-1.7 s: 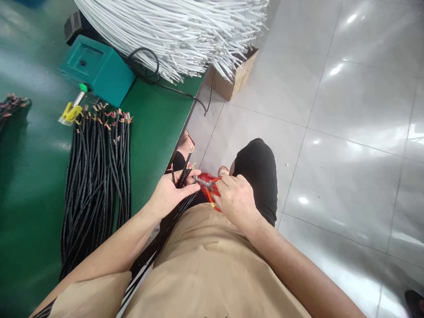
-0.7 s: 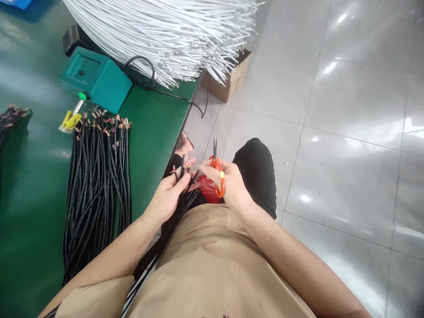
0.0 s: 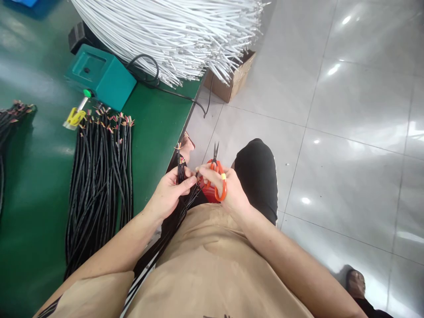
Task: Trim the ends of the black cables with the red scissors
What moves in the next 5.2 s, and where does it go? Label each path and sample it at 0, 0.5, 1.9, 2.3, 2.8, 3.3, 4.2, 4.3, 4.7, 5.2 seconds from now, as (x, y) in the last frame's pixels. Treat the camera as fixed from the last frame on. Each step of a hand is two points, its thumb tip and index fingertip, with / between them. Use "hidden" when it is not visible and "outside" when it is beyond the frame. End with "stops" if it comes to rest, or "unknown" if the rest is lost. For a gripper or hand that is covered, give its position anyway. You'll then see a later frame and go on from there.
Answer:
red scissors: (216, 170) (224, 163) (203, 178) (207, 176) (209, 179) (210, 180) (211, 182) (211, 183) (211, 179) (191, 196)
left hand: (198, 178)/(190, 179) (192, 171)/(200, 176) (192, 173)/(195, 164) (194, 173)/(197, 166) (196, 178)/(198, 171) (197, 176)/(199, 171) (195, 176)/(198, 174) (195, 176)/(198, 174) (193, 173)/(197, 167) (186, 167)/(190, 158)
right hand: (199, 170)/(201, 177) (208, 161)/(207, 157) (204, 178)/(207, 179) (212, 174)/(215, 178) (212, 179)/(216, 181) (211, 179)/(216, 184) (214, 181)/(217, 185) (212, 181)/(218, 185) (209, 178)/(218, 188) (181, 199)/(189, 202)

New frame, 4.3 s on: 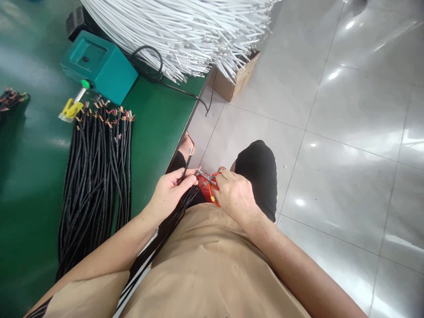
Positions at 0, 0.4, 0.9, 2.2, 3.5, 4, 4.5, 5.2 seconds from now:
red scissors: (211, 183) (212, 179) (192, 196) (211, 179) (224, 174) (219, 160) (232, 160) (243, 163)
bundle of black cables: (165, 229) (165, 228) (165, 229) (167, 227) (167, 227) (166, 228) (168, 224) (167, 219)
left hand: (197, 176)/(200, 174) (195, 173)/(199, 166) (188, 166)/(191, 157) (198, 178)/(191, 173) (199, 179)/(200, 163) (195, 173)/(201, 179) (198, 174)/(203, 167) (120, 164)/(111, 157)
right hand: (213, 182)/(218, 186) (210, 178)/(219, 188) (181, 199)/(189, 202) (215, 179)/(217, 182) (216, 172)/(227, 184) (201, 160)/(201, 162) (218, 158)/(217, 163) (248, 164)/(248, 164)

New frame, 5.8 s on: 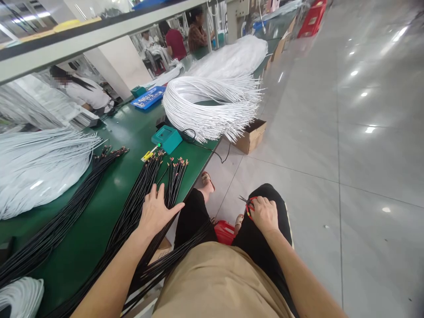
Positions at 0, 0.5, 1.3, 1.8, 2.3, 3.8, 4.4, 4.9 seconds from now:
red scissors: (249, 204) (248, 204) (243, 200) (237, 195) (233, 195) (231, 203) (225, 200) (229, 194)
bundle of black cables: (158, 230) (158, 227) (185, 229) stops
left hand: (181, 203)/(162, 184) (178, 195)/(165, 183) (215, 209)/(214, 207) (216, 200)/(214, 199) stops
right hand: (252, 205)/(253, 206) (251, 204)/(253, 206) (241, 199)/(241, 203) (227, 190)/(226, 198) (222, 192)/(222, 199) (225, 199)/(231, 211) (216, 197)/(217, 201) (220, 194)/(219, 195)

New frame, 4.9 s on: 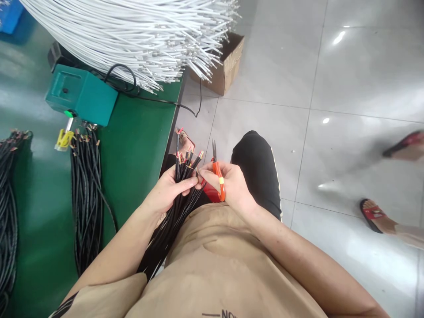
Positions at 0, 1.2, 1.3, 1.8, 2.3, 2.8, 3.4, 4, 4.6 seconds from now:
red scissors: (216, 170) (222, 169) (223, 169) (212, 180) (212, 180) (212, 175) (217, 171) (196, 187) (204, 181)
left hand: (199, 179)/(195, 174) (201, 179)/(196, 176) (201, 178)/(195, 176) (199, 175)/(194, 173) (198, 175)/(194, 171) (198, 176)/(192, 173) (185, 165)/(188, 163) (186, 165)/(189, 166) (188, 166)/(191, 166)
right hand: (204, 174)/(203, 174) (206, 174)/(206, 178) (207, 173)/(206, 178) (213, 181)/(217, 187) (214, 179)/(218, 185) (195, 177)/(200, 174) (202, 170)/(205, 172) (188, 189)/(196, 193) (190, 187)/(193, 192)

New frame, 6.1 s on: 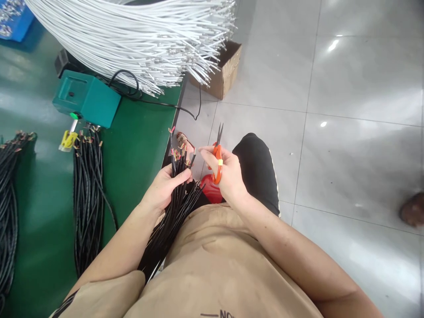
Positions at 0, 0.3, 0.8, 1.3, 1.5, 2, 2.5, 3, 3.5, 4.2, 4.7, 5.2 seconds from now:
red scissors: (217, 154) (214, 155) (222, 154) (225, 156) (207, 172) (207, 177) (210, 180) (211, 180) (210, 180) (212, 182) (209, 180) (209, 179)
right hand: (204, 151)/(200, 154) (198, 151)/(200, 161) (206, 149)/(209, 161) (210, 152)/(209, 152) (199, 170)/(205, 177) (211, 176)/(212, 177) (211, 180)/(216, 182) (213, 180)/(219, 185) (211, 179)/(215, 182) (210, 179)/(219, 188) (210, 179)/(216, 183) (201, 180)/(214, 184)

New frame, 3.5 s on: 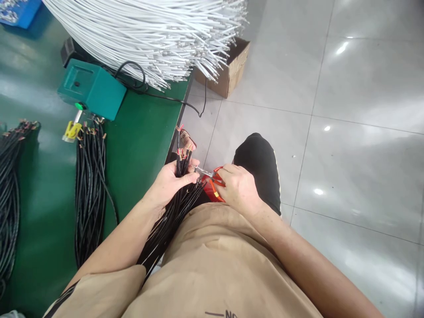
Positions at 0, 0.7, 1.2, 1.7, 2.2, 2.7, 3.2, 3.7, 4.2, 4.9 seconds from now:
red scissors: (213, 178) (215, 180) (212, 178) (212, 177) (210, 177) (213, 168) (223, 163) (188, 176) (217, 169) (208, 176)
left hand: (198, 174)/(198, 163) (198, 174)/(196, 164) (198, 173)/(196, 163) (194, 166)/(195, 158) (193, 165)/(190, 162) (197, 168)/(192, 164) (187, 158)/(190, 160) (187, 157)/(195, 159) (193, 164)/(194, 161) (193, 168)/(195, 162)
right hand: (214, 178)/(218, 180) (213, 178)/(222, 186) (213, 177)/(218, 181) (205, 178)/(217, 182) (212, 175)/(214, 178) (195, 166)/(196, 167) (207, 159)/(208, 159) (189, 178)/(192, 184) (202, 169)/(204, 178) (193, 176)/(196, 182)

